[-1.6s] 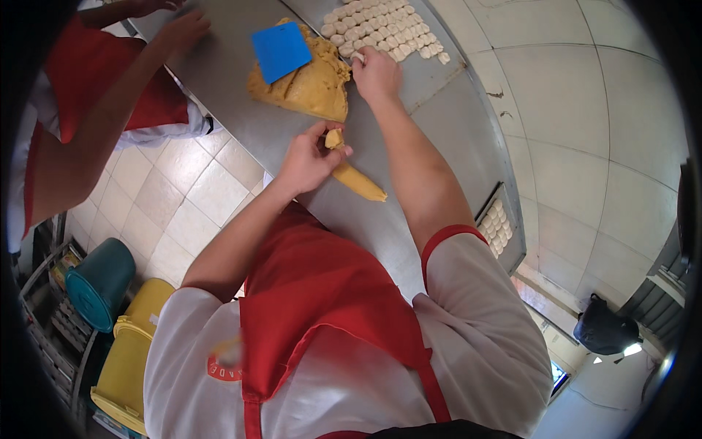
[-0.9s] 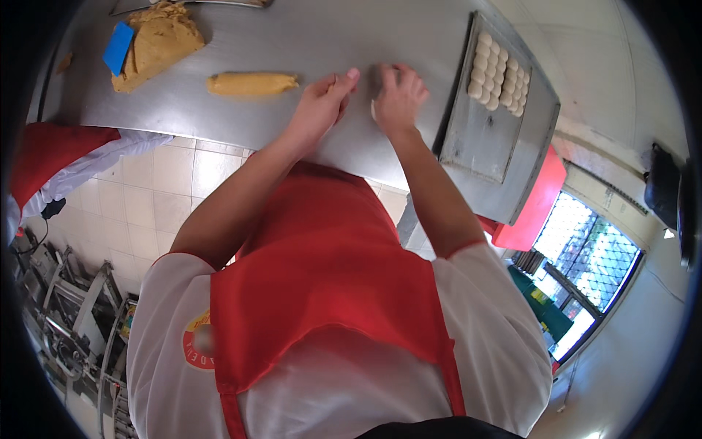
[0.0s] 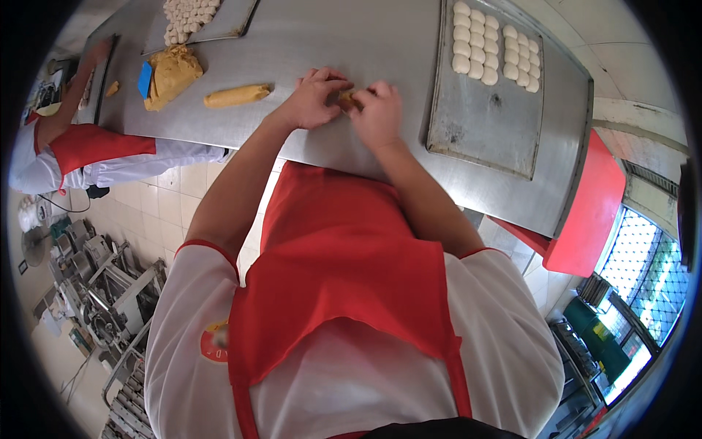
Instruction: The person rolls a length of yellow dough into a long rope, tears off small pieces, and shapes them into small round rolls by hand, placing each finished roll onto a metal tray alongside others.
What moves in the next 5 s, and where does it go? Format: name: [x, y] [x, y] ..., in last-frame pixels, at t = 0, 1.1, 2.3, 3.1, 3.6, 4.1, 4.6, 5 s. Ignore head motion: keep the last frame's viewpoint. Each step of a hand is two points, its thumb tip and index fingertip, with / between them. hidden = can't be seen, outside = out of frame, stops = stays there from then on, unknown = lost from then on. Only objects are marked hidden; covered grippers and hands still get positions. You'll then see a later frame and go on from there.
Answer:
white dough piece: [348, 103] [340, 117] hidden [389, 103] [503, 83] stops
small yellow dough piece: [347, 99] [340, 121] hidden hidden hidden hidden hidden hidden
small yellow dough piece: hidden hidden hidden hidden hidden hidden [265, 87] [279, 68]
left hand: [334, 107]/[347, 87] [340, 111]/[347, 102] [302, 89]/[302, 69] [385, 117]/[386, 97] [496, 97]/[491, 75] [404, 75]/[409, 44] [258, 102]/[256, 85] [265, 98]/[259, 77]
right hand: [344, 102]/[356, 88] [338, 127]/[337, 104] [327, 77]/[325, 65] [387, 120]/[399, 100] [500, 86]/[507, 85] [488, 85]/[504, 66] [267, 93]/[272, 80] [273, 64]/[281, 60]

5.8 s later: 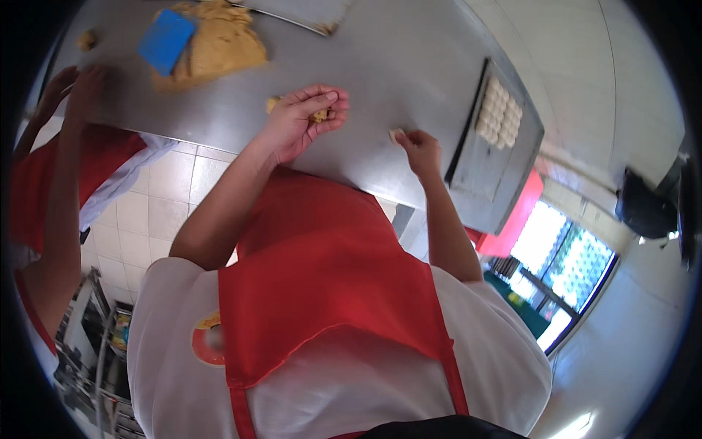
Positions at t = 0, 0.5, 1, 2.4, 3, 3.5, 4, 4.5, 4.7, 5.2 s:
white dough piece: [396, 135] [395, 141] [389, 143] [394, 148] [394, 159] [396, 149] [493, 161] [494, 142] [497, 146] [506, 153]
small yellow dough piece: [319, 114] [400, 133] [386, 147] hidden hidden hidden hidden hidden hidden hidden
left hand: [334, 87]/[342, 88] [402, 117]/[403, 120] [385, 153]/[392, 132] [382, 150]/[400, 133] [382, 124]/[382, 109] [387, 152]/[394, 134] [486, 171]/[490, 157] [485, 158]/[495, 146] [491, 164]/[504, 152] [314, 114]/[310, 94]
right hand: [399, 138]/[406, 136] [396, 136]/[404, 121] [388, 151]/[396, 139] [388, 149]/[395, 135] [400, 122]/[406, 109] [394, 156]/[402, 141] [495, 165]/[496, 161] [497, 143]/[499, 143] [499, 146]/[502, 145] [436, 128]/[436, 118]

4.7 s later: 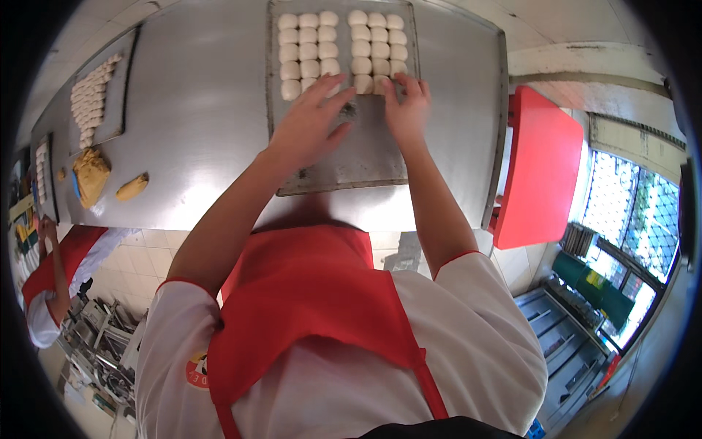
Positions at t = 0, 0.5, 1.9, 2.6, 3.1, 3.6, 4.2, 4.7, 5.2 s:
white dough piece: hidden hidden [208, 159] [184, 179] [184, 186] [197, 186] [191, 194] [203, 176] [205, 192]
small yellow dough piece: hidden hidden hidden [186, 162] [184, 191] [200, 188] hidden hidden hidden
left hand: [345, 123]/[354, 91] [153, 184]/[144, 173] [127, 179]/[136, 190] [174, 166]/[181, 144] [183, 202]/[178, 170] [194, 197]/[193, 181] [191, 198]/[194, 185] [217, 210]/[206, 181] [171, 185]/[173, 173]
right hand: [384, 83]/[394, 79] [208, 140]/[203, 131] [198, 165]/[212, 155] [184, 176]/[186, 161] [189, 191]/[195, 180] [202, 194]/[200, 181] [200, 201]/[196, 187] [218, 195]/[211, 176] [186, 157]/[184, 142]

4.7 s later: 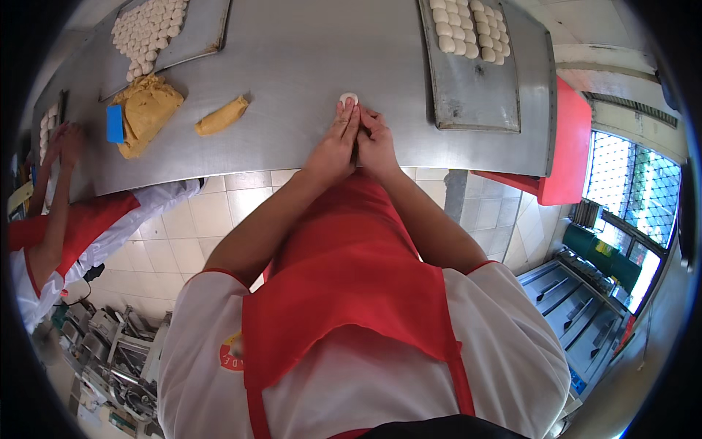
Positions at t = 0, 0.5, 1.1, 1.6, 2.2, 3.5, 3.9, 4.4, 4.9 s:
white dough piece: [349, 101] [347, 120] [364, 112] [507, 68] stops
white dough piece: hidden hidden hidden hidden hidden hidden [190, 26] [321, 108] [321, 108]
small yellow dough piece: hidden hidden hidden hidden hidden [220, 84] [227, 104] [239, 132] [316, 95]
left hand: [356, 142]/[358, 105] [306, 106]/[306, 95] [362, 120]/[357, 104] [497, 85]/[508, 61] [472, 81]/[483, 51] [229, 93]/[212, 81] [201, 91]/[215, 104] [232, 103]/[252, 102] [304, 101]/[299, 80]
right hand: [357, 127]/[351, 106] [320, 83]/[322, 65] [367, 122]/[367, 101] [506, 65]/[507, 65] [492, 66]/[501, 53] [225, 78]/[226, 70] [194, 29]/[195, 23] [313, 73]/[326, 59] [315, 102]/[320, 88]

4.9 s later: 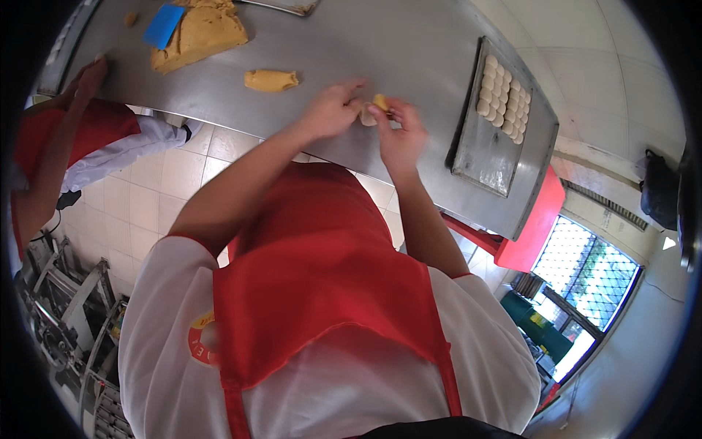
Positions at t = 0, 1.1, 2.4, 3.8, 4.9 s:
white dough piece: [369, 115] [408, 122] [386, 117] [473, 121] [481, 123]
small yellow dough piece: [381, 102] [405, 124] [384, 125] hidden hidden
left hand: [364, 102]/[364, 81] [404, 124]/[399, 112] [363, 95]/[370, 88] [465, 126]/[461, 108] [290, 87]/[289, 66]
right hand: [375, 108]/[382, 98] [408, 129]/[409, 112] [400, 111]/[397, 97] [474, 121]/[478, 121] [290, 80]/[297, 70]

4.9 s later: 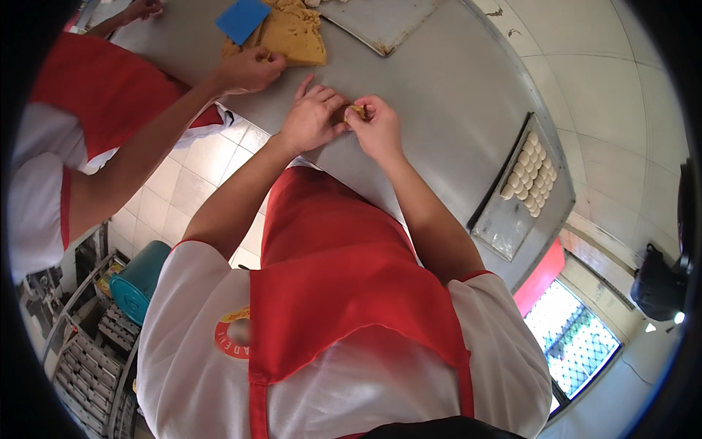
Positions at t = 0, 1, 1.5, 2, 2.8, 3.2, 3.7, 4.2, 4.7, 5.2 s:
white dough piece: hidden [430, 112] [426, 176] [425, 173] [432, 190] [445, 198] [437, 178] [437, 170] [436, 190] [437, 181]
small yellow dough piece: [356, 112] [330, 107] [409, 160] [428, 168] [431, 195] [447, 204] hidden hidden hidden hidden
left hand: [345, 122]/[350, 101] [347, 103]/[351, 106] [419, 136]/[422, 147] [420, 168]/[434, 151] [433, 195]/[431, 179] [444, 202]/[442, 189] [434, 174]/[442, 164] [419, 196]/[440, 175] [426, 159]/[434, 139] [428, 182]/[436, 164]
right hand: [347, 113]/[355, 104] [432, 114]/[435, 114] [436, 149]/[445, 138] [427, 177]/[436, 168] [434, 201]/[440, 183] [445, 208]/[453, 195] [436, 187]/[440, 179] [429, 193]/[439, 174] [445, 160]/[449, 146] [434, 190]/[443, 174]

